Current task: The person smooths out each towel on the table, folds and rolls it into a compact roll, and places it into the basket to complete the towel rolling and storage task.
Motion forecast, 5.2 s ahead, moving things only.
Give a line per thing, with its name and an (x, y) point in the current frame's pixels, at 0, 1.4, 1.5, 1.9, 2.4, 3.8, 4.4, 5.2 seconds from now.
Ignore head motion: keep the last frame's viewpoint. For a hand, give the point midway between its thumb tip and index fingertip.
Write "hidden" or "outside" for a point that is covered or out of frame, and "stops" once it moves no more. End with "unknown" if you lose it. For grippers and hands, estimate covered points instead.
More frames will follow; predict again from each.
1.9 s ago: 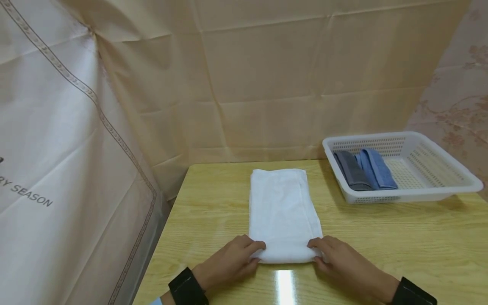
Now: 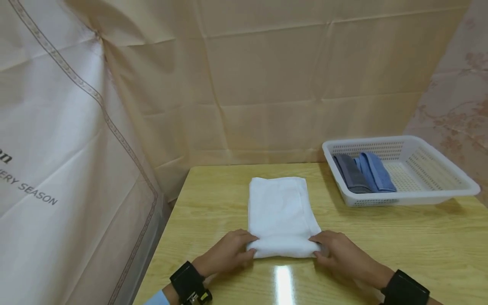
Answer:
left hand: (259, 245) (257, 242) (257, 244) (257, 233) (257, 235) (256, 240) (257, 232) (255, 236)
right hand: (312, 247) (311, 242) (310, 239) (311, 236) (309, 241) (309, 246) (312, 233) (312, 240)

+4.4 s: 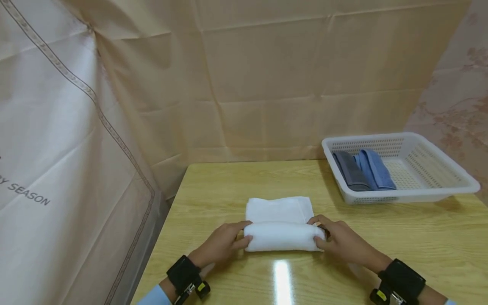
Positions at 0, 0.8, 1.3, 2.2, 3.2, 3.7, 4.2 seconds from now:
left hand: (256, 231) (253, 235) (255, 234) (256, 232) (253, 219) (256, 232) (257, 226)
right hand: (311, 231) (311, 239) (312, 232) (310, 236) (305, 218) (301, 220) (294, 224)

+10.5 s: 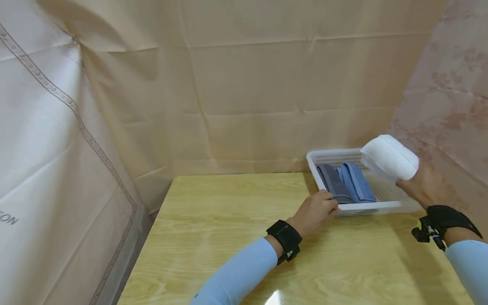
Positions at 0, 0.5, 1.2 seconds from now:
right hand: (383, 158) (386, 154) (409, 172)

